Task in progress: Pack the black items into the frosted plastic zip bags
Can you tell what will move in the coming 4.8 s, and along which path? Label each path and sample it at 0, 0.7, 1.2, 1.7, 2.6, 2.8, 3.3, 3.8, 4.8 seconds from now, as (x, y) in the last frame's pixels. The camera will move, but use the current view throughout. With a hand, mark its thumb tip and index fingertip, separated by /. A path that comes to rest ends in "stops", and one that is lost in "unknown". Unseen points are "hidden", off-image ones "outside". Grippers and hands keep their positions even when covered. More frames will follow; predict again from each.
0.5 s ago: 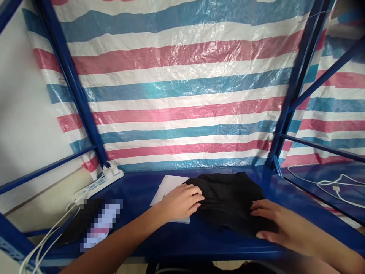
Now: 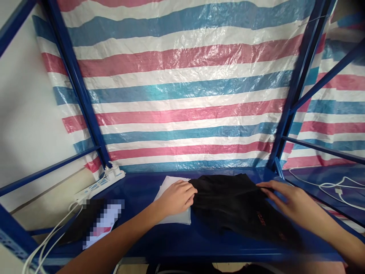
black fabric bag with orange lettering: (237, 207) (270, 197) (244, 208) stops
stack of frosted plastic zip bags: (173, 200) (173, 200) (173, 200) (171, 204) (178, 170) (177, 171) (171, 182) (169, 192) (169, 192)
left hand: (192, 194)/(196, 195) (201, 158)/(202, 152) (183, 187)/(183, 180) unknown
right hand: (266, 191)/(257, 186) (262, 149)/(258, 147) (212, 165)/(209, 161) (183, 197)/(183, 184) (183, 166)/(191, 151) (183, 169)/(187, 155) (180, 173)/(186, 169) (186, 168)/(187, 166) (188, 168)/(188, 165)

